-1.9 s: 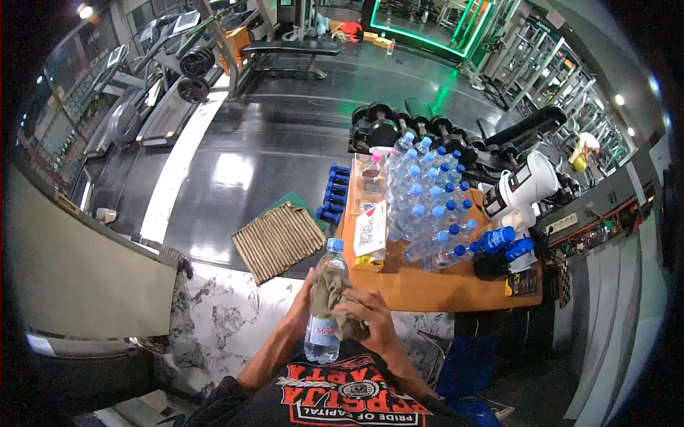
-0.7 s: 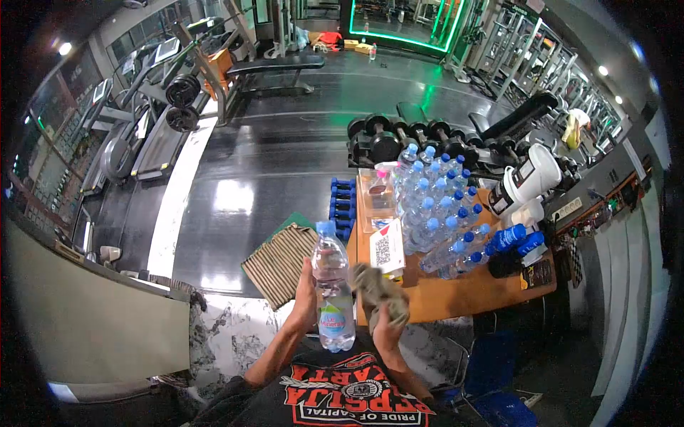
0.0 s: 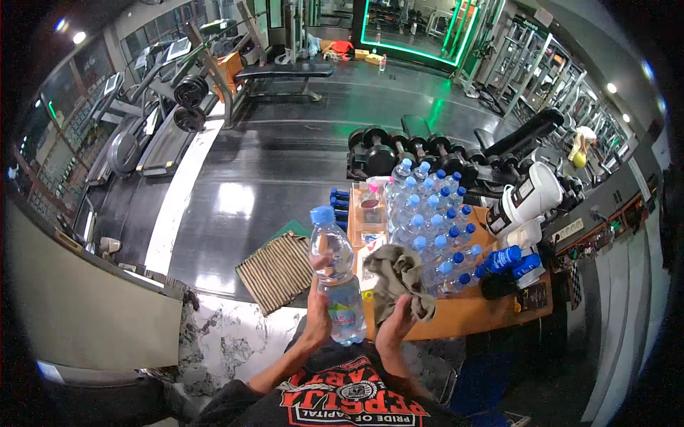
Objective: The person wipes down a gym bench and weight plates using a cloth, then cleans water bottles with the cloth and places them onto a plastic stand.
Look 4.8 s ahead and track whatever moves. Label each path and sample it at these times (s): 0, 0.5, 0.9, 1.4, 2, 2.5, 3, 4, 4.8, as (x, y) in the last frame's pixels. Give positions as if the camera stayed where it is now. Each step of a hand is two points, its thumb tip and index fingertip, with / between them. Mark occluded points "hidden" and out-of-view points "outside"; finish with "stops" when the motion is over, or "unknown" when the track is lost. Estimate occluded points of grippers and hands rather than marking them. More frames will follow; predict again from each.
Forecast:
clear water bottle with light blue cap: (337, 280) (326, 264) (334, 269) (325, 261) (322, 263) (344, 275) (338, 274) (333, 268) (336, 275)
olive green cloth: (398, 281) (374, 330) (364, 271) (350, 297) (333, 288) (355, 273) (396, 278) (357, 310) (382, 300)
left hand: (315, 293)/(328, 267) (300, 261)/(327, 257) (313, 273)/(329, 260) (306, 266)/(327, 258) (305, 268)/(334, 263) (325, 273)/(348, 269) (322, 268)/(344, 266) (312, 261)/(343, 262) (314, 273)/(338, 270)
right hand: (403, 293)/(404, 285) (381, 340)/(376, 320) (372, 259)/(384, 241) (347, 319)/(350, 288) (336, 310)/(333, 282) (354, 292)/(358, 261) (384, 297)/(393, 271) (364, 322)/(360, 304) (382, 316)/(374, 297)

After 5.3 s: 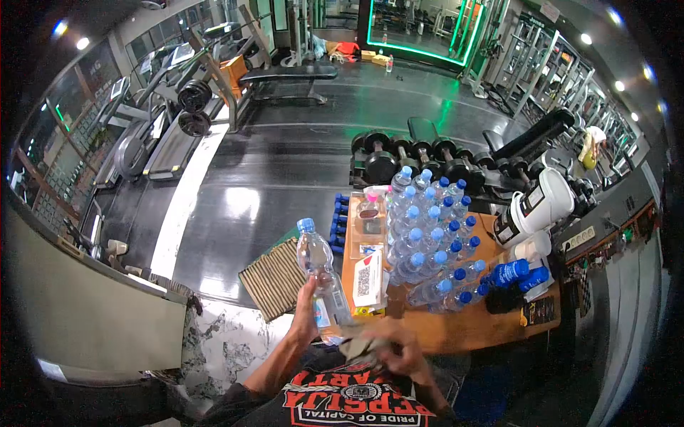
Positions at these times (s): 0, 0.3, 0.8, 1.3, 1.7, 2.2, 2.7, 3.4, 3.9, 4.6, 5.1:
clear water bottle with light blue cap: (324, 283) (339, 290) (337, 292) (324, 283) (326, 273) (318, 275) (307, 271) (312, 275) (305, 277) (309, 282) (312, 280)
olive green cloth: (363, 344) (346, 288) (375, 282) (357, 336) (378, 298) (364, 324) (354, 308) (366, 315) (356, 322) (357, 313) (349, 310)
left hand: (306, 276)/(330, 278) (320, 278)/(348, 278) (320, 278)/(345, 277) (313, 271)/(338, 271) (307, 263)/(340, 259) (350, 296)/(334, 254) (326, 277)/(312, 259) (284, 261)/(310, 250) (284, 263)/(306, 249) (288, 264)/(317, 265) (290, 263)/(319, 264)
right hand: (372, 352)/(365, 335) (346, 308)/(348, 289) (376, 304)/(379, 283) (359, 355)/(350, 341) (374, 311)/(376, 294) (378, 310)/(356, 311) (358, 327)/(359, 310) (378, 306)/(372, 298) (365, 317)/(355, 307) (344, 331)/(346, 321) (350, 330)/(351, 318)

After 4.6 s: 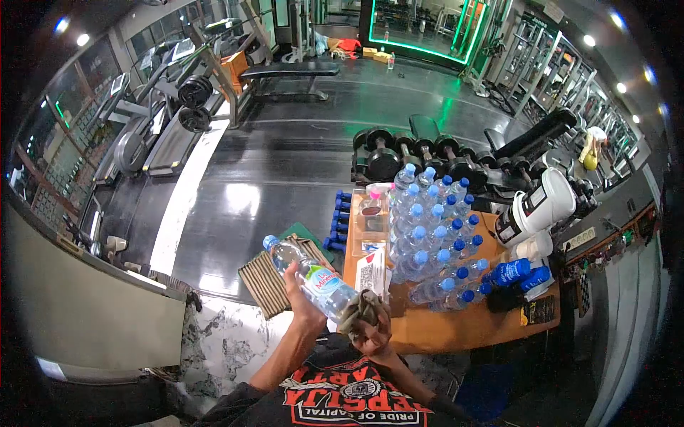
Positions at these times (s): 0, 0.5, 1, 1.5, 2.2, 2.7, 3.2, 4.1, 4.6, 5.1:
clear water bottle with light blue cap: (313, 280) (316, 278) (317, 284) (315, 285) (312, 281) (321, 284) (322, 285) (330, 321) (330, 320) (305, 304)
olive green cloth: (361, 312) (354, 308) (363, 310) (361, 316) (349, 307) (357, 310) (362, 317) (341, 290) (337, 284) (371, 318)
left hand: (292, 261)/(321, 263) (294, 260)/(323, 262) (293, 265)/(322, 266) (293, 265)/(318, 267) (291, 263)/(316, 266) (297, 264)/(325, 268) (297, 265)/(326, 269) (333, 347)/(327, 312) (331, 347)/(324, 313) (289, 296)/(316, 285)
right hand: (348, 329)/(351, 319) (355, 329)/(357, 316) (360, 328)/(359, 317) (359, 336)/(358, 323) (347, 326)/(346, 316) (363, 334)/(365, 321) (353, 336)/(359, 324) (358, 300)/(346, 285) (356, 294)/(343, 281) (385, 308)/(376, 299)

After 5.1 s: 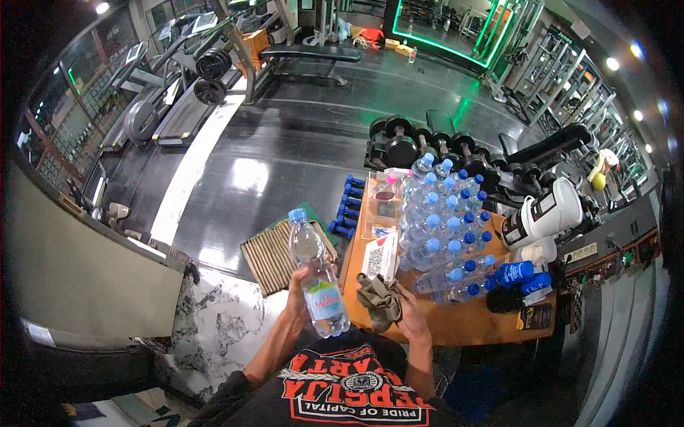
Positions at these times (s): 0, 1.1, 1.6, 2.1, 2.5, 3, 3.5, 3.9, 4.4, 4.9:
clear water bottle with light blue cap: (317, 278) (344, 291) (319, 298) (337, 352) outside outside hidden hidden hidden hidden
olive green cloth: (378, 301) (397, 317) (364, 340) (351, 397) outside outside outside outside outside outside
left hand: (303, 267)/(330, 260) (323, 260)/(362, 282) (313, 264)/(344, 296) (348, 314)/(358, 354) outside outside unknown
right hand: (394, 292)/(385, 282) (415, 317)/(410, 304) (382, 346)/(382, 332) (361, 413)/(369, 404) outside outside outside unknown

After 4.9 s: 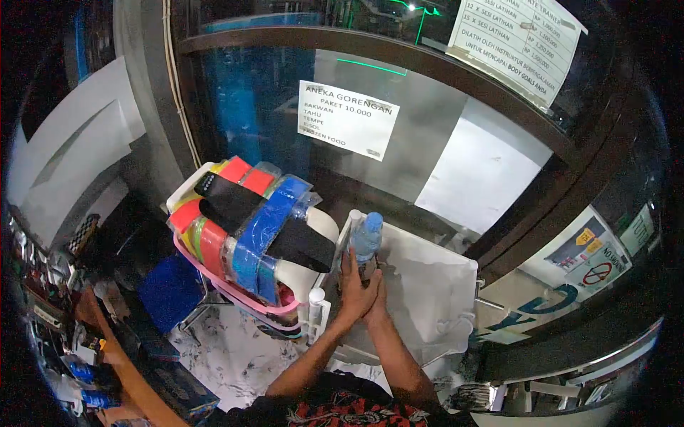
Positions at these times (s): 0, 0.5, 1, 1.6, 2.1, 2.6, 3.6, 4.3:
olive green cloth: (370, 272) (375, 273) (379, 329) (281, 376) outside outside outside outside
left hand: (378, 274)/(348, 248) (383, 280)/(351, 251) (299, 353)/(300, 340) outside outside outside outside outside
right hand: (375, 271)/(358, 265) (384, 274)/(370, 266) (408, 322)/(381, 309) (291, 369)/(272, 365) outside/(195, 423) outside outside outside

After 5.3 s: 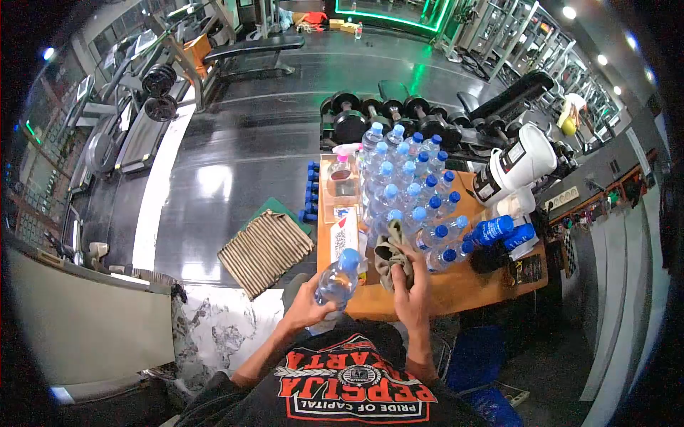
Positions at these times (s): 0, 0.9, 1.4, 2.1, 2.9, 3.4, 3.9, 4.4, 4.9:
olive green cloth: (393, 254) (342, 273) (332, 272) (301, 321) (334, 268) (359, 315) (347, 301) (331, 288) (332, 267)
clear water bottle with light blue cap: (337, 283) (328, 285) (325, 296) (300, 299) (318, 311) (331, 313) (328, 296) (326, 288) (328, 282)
left hand: (343, 307)/(338, 272) (301, 262)/(333, 265) (307, 274)/(329, 272) (272, 275)/(308, 280) (289, 294)/(316, 296) (303, 293)/(337, 296) (295, 270)/(332, 268) (299, 251)/(334, 259) (299, 245)/(331, 254)
right hand: (392, 266)/(397, 252) (342, 298)/(330, 280) (337, 296)/(327, 278) (311, 334)/(297, 318) (334, 304)/(319, 285) (367, 326)/(355, 311) (356, 314)/(342, 300) (338, 303)/(322, 286) (336, 283)/(323, 265)

